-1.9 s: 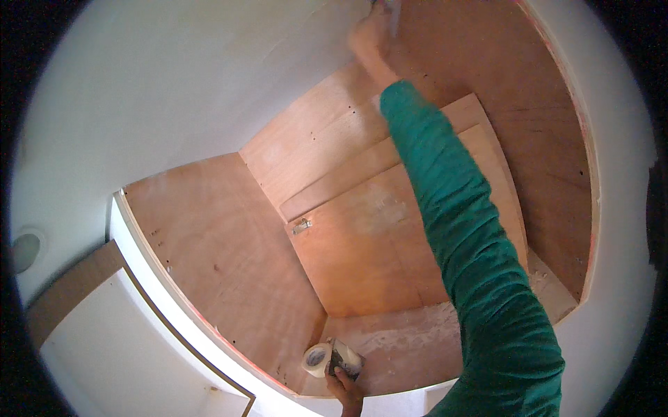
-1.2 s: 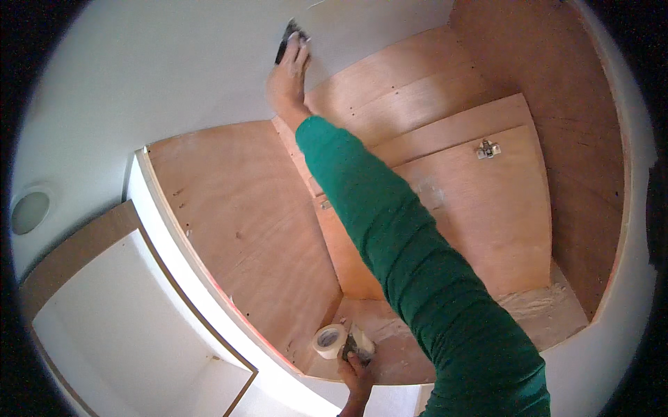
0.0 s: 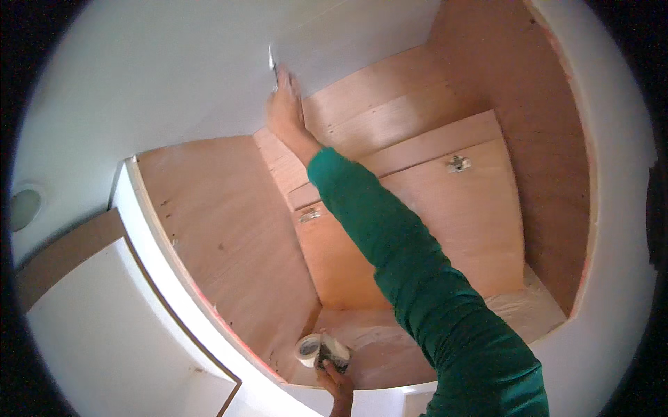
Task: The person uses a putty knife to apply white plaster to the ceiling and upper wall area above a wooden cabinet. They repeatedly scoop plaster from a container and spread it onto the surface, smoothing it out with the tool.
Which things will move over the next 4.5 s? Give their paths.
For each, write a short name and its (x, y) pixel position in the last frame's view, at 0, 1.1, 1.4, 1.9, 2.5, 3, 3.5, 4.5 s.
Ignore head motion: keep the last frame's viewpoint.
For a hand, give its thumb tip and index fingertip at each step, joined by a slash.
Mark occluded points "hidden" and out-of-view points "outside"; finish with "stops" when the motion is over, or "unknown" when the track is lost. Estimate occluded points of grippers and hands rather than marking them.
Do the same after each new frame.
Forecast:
dark rectangular metal putty scraper: (277, 65) (399, 321) (391, 296) (365, 329) (391, 71) (423, 6) (297, 37) (312, 27)
plaster-coated metal putty scraper: (333, 353) (373, 338) (361, 325) (315, 336) (332, 350) (345, 346) (351, 347) (350, 358)
left hand: (326, 360)/(323, 348) (358, 352)/(364, 339) (338, 330)/(348, 318) (310, 357)/(307, 340) (328, 362)/(322, 353) (341, 359)/(339, 350) (347, 359)/(346, 349) (350, 360)/(350, 350)
right hand: (273, 91)/(282, 63) (407, 309)/(387, 311) (405, 311)/(389, 285) (377, 316)/(360, 312) (397, 79)/(391, 68) (406, 1)/outside (277, 60)/(296, 35) (297, 50)/(315, 22)

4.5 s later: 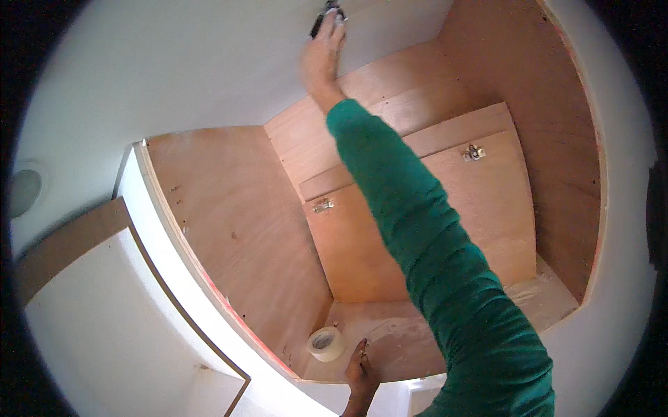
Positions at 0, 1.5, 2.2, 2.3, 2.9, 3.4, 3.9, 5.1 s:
dark rectangular metal putty scraper: (328, 17) (292, 54) outside (396, 2) (410, 2) (297, 44) outside outside
right hand: (313, 39)/(331, 12) (288, 79)/(294, 61) (399, 16)/outside (382, 24)/(392, 1) (396, 4)/outside (291, 71)/(295, 53) outside (420, 11)/outside

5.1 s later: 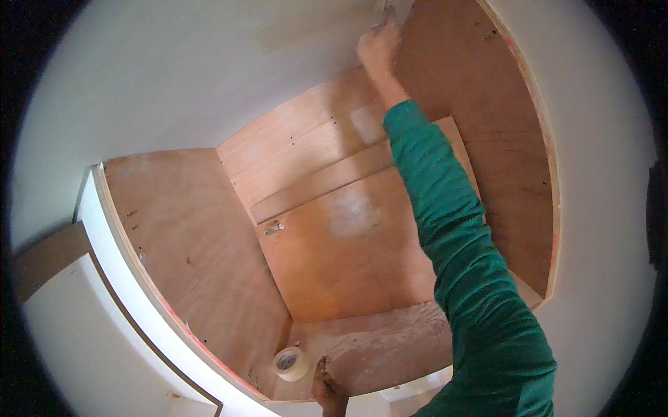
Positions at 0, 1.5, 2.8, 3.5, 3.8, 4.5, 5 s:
dark rectangular metal putty scraper: (384, 15) (402, 23) (349, 338) (373, 373) (350, 359) (315, 291) (330, 127)
plaster-coated metal putty scraper: (325, 368) (325, 366) (325, 359) (344, 385) (337, 372) (257, 315) (265, 352)
left hand: (329, 372)/(322, 362) (323, 369)/(324, 360) (309, 371)/(314, 358) (346, 401)/(338, 384) (322, 373)/(325, 361) (244, 327)/(243, 313) (253, 365)/(247, 355)
right hand: (372, 29)/(388, 9) (397, 33)/(406, 17) (358, 353)/(347, 331) (389, 355)/(367, 359) (370, 374)/(344, 360) (342, 311)/(311, 299) (344, 148)/(331, 129)

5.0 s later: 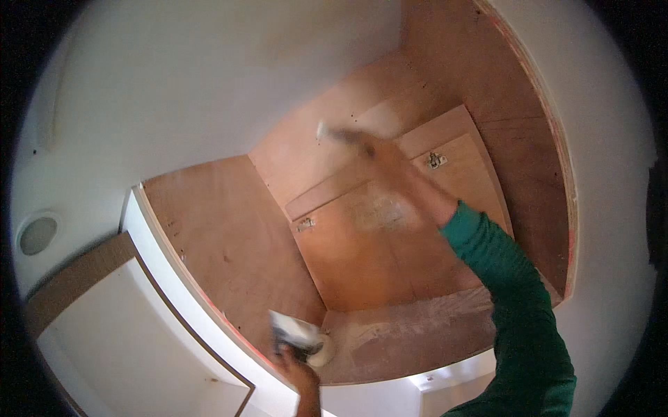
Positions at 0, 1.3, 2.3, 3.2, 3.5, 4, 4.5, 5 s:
dark rectangular metal putty scraper: (340, 134) hidden (351, 24) (245, 90) (394, 11) (323, 39) (272, 98) (346, 235)
plaster-coated metal putty scraper: (295, 336) (345, 343) (343, 346) stops
left hand: (283, 346)/(280, 337) (340, 349)/(334, 343) (338, 353)/(333, 347) stops
right hand: (354, 153)/(343, 136) outside (340, 38)/(355, 16) (246, 116)/(252, 85) (377, 15)/(392, 0) (318, 51)/(317, 29) (274, 117)/(275, 92) (350, 227)/(348, 214)

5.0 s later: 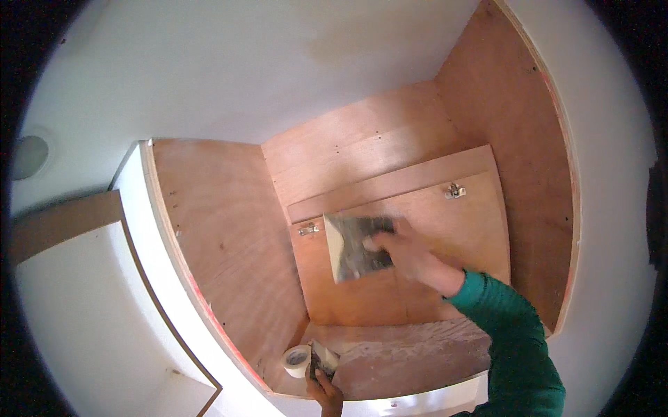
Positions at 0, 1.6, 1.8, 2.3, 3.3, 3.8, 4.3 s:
dark rectangular metal putty scraper: (360, 246) (325, 409) (331, 403) outside (321, 378) (311, 375) (273, 396)
plaster-coated metal putty scraper: (323, 361) outside outside outside outside outside outside
left hand: (318, 370)/(316, 360) outside outside outside outside outside outside/(197, 416)
right hand: (368, 238)/(365, 225) (334, 392)/(319, 401) (334, 390)/(320, 399) outside (329, 380)/(325, 373) (320, 381)/(314, 372) (284, 397)/(274, 392)

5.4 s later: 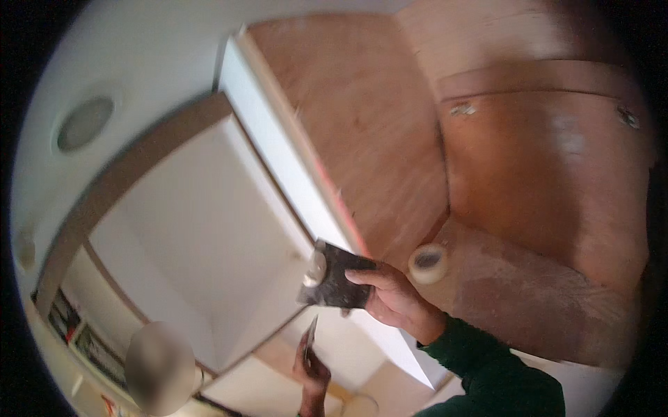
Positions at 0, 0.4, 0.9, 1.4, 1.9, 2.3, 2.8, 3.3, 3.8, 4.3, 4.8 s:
dark rectangular metal putty scraper: (338, 277) (423, 4) outside outside outside outside outside outside outside (268, 330) (316, 329)
plaster-coated metal putty scraper: (311, 340) (261, 373) hidden hidden hidden hidden (262, 397) (252, 397) (242, 397) (270, 346) (295, 352)
left hand: (311, 347)/(304, 334) (270, 381)/(256, 373) (258, 397)/(246, 389) (257, 399)/(245, 389) (251, 401)/(240, 391) (252, 409)/(242, 398) (249, 408)/(239, 398) (244, 407)/(235, 397) (236, 403)/(231, 390) (254, 346)/(257, 336) (294, 366)/(285, 353)
right hand: (356, 267)/(337, 254) (430, 2)/outside outside outside outside outside outside outside outside (313, 336)/(266, 334) (322, 316)/(304, 320)

